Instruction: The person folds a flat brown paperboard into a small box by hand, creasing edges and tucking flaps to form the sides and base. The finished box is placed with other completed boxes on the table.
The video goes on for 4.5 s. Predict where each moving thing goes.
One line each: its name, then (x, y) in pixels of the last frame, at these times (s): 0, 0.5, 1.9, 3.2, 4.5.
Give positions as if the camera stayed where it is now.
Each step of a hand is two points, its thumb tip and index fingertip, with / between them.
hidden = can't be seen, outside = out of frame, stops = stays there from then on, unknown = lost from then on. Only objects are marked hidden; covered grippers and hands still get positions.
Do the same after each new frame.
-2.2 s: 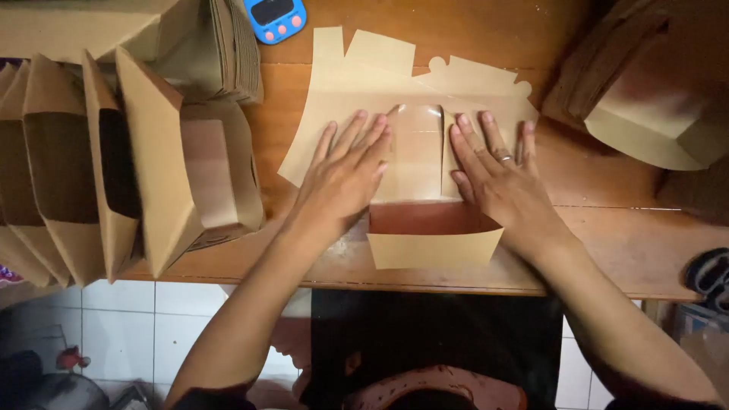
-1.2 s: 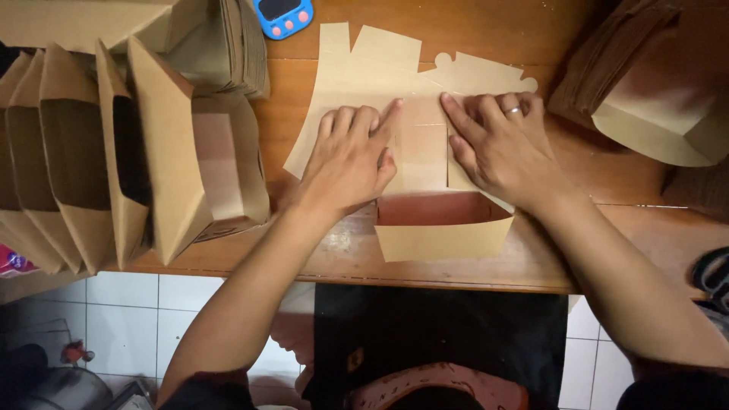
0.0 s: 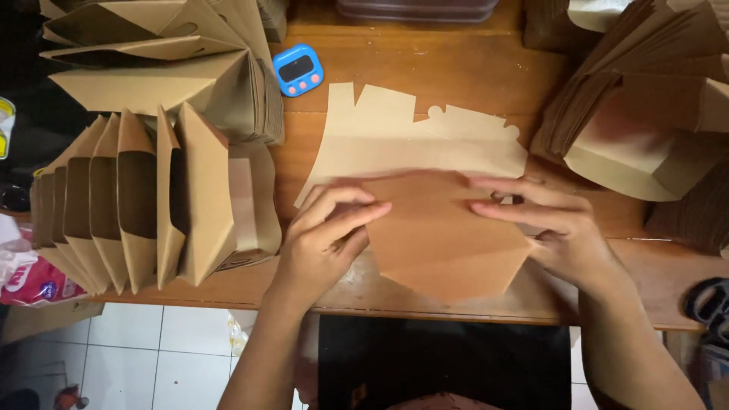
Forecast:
folded brown paperboard box: (442, 233) (423, 207) outside outside outside
left hand: (357, 218)/(387, 206) (389, 239)/(385, 243) outside outside outside
right hand: (493, 239)/(473, 208) (461, 223)/(461, 216) outside (701, 305)/outside (701, 286)/outside

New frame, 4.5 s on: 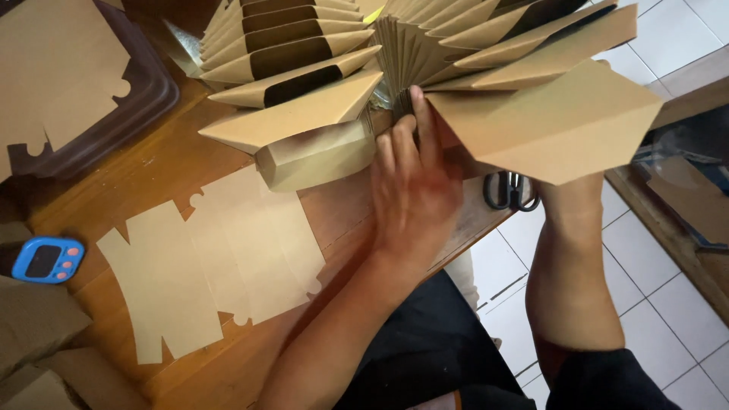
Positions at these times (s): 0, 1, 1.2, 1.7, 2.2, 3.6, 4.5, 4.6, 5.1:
folded brown paperboard box: (535, 131) (515, 113) (511, 111) (512, 111) (500, 121) hidden hidden hidden hidden
brown die-cut paperboard box blank: (214, 262) (214, 262) (214, 262) (214, 262) (214, 262) (235, 264) (234, 262) (235, 261) (235, 256)
left hand: (439, 155)/(417, 93) (416, 143)/(408, 94) (435, 161)/(439, 135) (464, 162)/(474, 147) (420, 226)/(395, 190) (196, 361)/(165, 334) (209, 366)/(185, 352) (206, 367)/(186, 352) (193, 367)/(189, 352)
right hand: (519, 166)/(550, 147) (524, 152)/(551, 131) (551, 127)/(589, 95) (565, 112)/(607, 75) (465, 232)/(529, 199) (227, 363)/(195, 339) (228, 366)/(200, 338) (229, 367)/(206, 337) (220, 348)/(213, 338)

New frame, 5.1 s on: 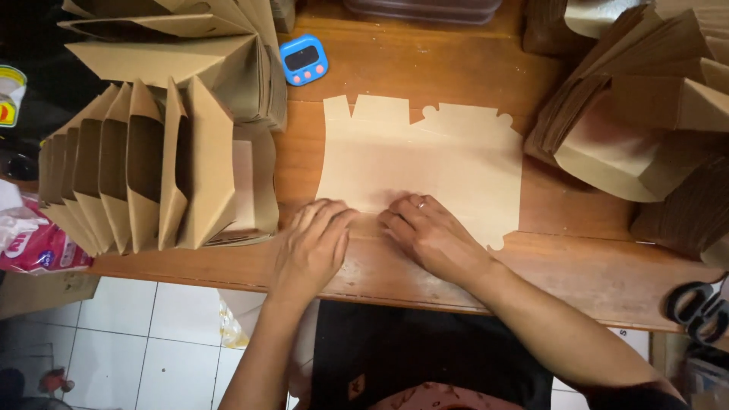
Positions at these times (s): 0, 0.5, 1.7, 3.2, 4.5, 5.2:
brown die-cut paperboard box blank: (421, 171) (421, 167) (432, 193) (438, 205) (439, 204) (426, 213)
left hand: (348, 226)/(358, 213) (351, 203)/(342, 166) (339, 224)/(344, 190) (366, 185)/(369, 156) (358, 182)/(352, 150) (305, 261)/(312, 214)
right hand: (383, 230)/(381, 218) (384, 208)/(383, 186) (377, 231)/(380, 183) (380, 187)/(383, 170) (382, 193)/(383, 164) (352, 168)/(351, 162)

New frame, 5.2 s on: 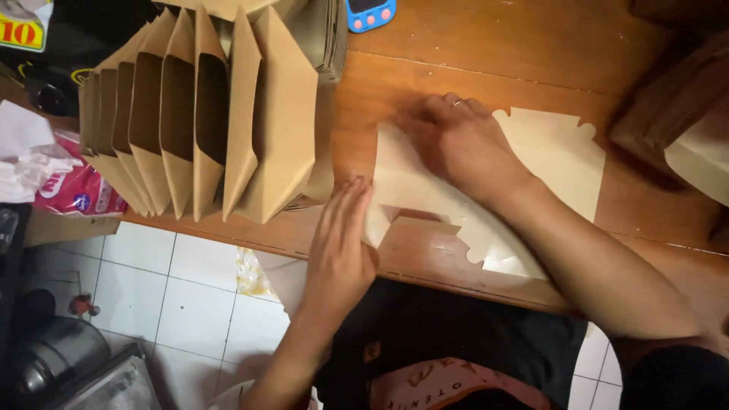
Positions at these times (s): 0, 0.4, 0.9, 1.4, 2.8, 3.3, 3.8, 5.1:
brown die-cut paperboard box blank: (484, 194) (491, 193) (495, 189) (504, 176) (488, 122) (475, 119) (494, 117) (476, 128)
left hand: (353, 234)/(369, 185) (356, 232)/(392, 214) (388, 228)/(387, 220) (403, 204)/(384, 174) (437, 217)/(442, 203) (411, 220)/(421, 192) (421, 203)/(432, 186) (448, 239)/(448, 189)
right hand: (414, 136)/(412, 129) (435, 115)/(418, 107) (425, 136)/(425, 116) (412, 219)/(399, 188) (476, 242)/(466, 216) (519, 229)/(522, 220) (512, 219)/(510, 208) (498, 238)/(499, 205)

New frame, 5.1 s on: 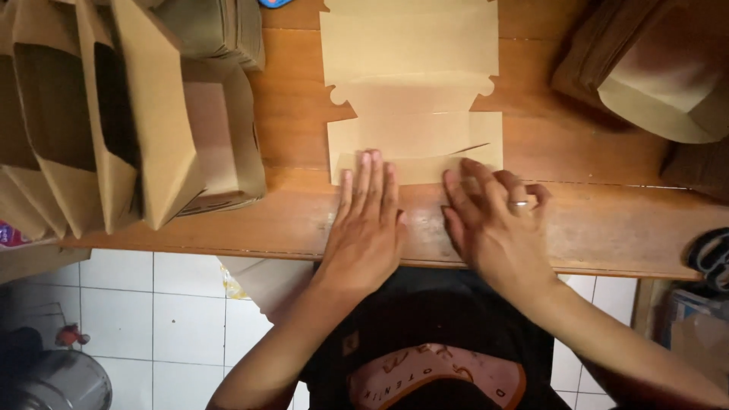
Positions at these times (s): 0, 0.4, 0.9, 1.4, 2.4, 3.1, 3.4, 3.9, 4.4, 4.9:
brown die-cut paperboard box blank: (412, 97) (417, 93) (422, 92) (427, 99) (431, 130) (439, 128) (440, 128) (442, 126) (444, 165) (445, 170)
left hand: (403, 216)/(394, 165) (355, 198)/(328, 157) (368, 179)/(367, 142) (343, 177)/(372, 132) (327, 196)/(386, 160) (396, 168)/(345, 127) (433, 161)/(378, 109) (416, 167)/(345, 111) (330, 193)/(383, 142) (344, 188)/(392, 161)
right hand: (451, 208)/(447, 174) (480, 185)/(523, 136) (453, 211)/(452, 173) (479, 198)/(465, 187) (530, 175)/(486, 160) (488, 160)/(517, 166) (452, 166)/(532, 100) (487, 174)/(548, 113) (523, 207)/(540, 211) (503, 189)/(492, 155)

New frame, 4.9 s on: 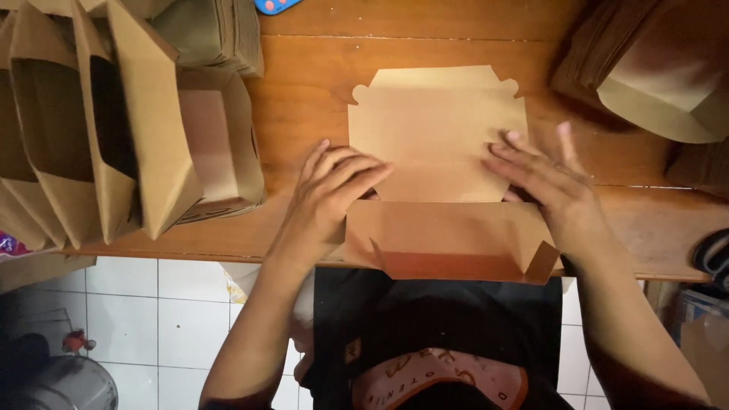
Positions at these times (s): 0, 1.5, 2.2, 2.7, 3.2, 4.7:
brown die-cut paperboard box blank: (442, 177) (438, 125) (434, 130) (430, 169) (425, 164) (409, 187)
left hand: (342, 195)/(389, 168) (413, 169)/(360, 134) (342, 164)/(322, 130) (369, 140)/(358, 114) (388, 91)/(407, 27) (352, 117)/(356, 83)
right hand: (501, 194)/(489, 160) (458, 172)/(532, 101) (504, 167)/(528, 147) (517, 137)/(515, 125) (466, 89)/(474, 21) (491, 113)/(486, 100)

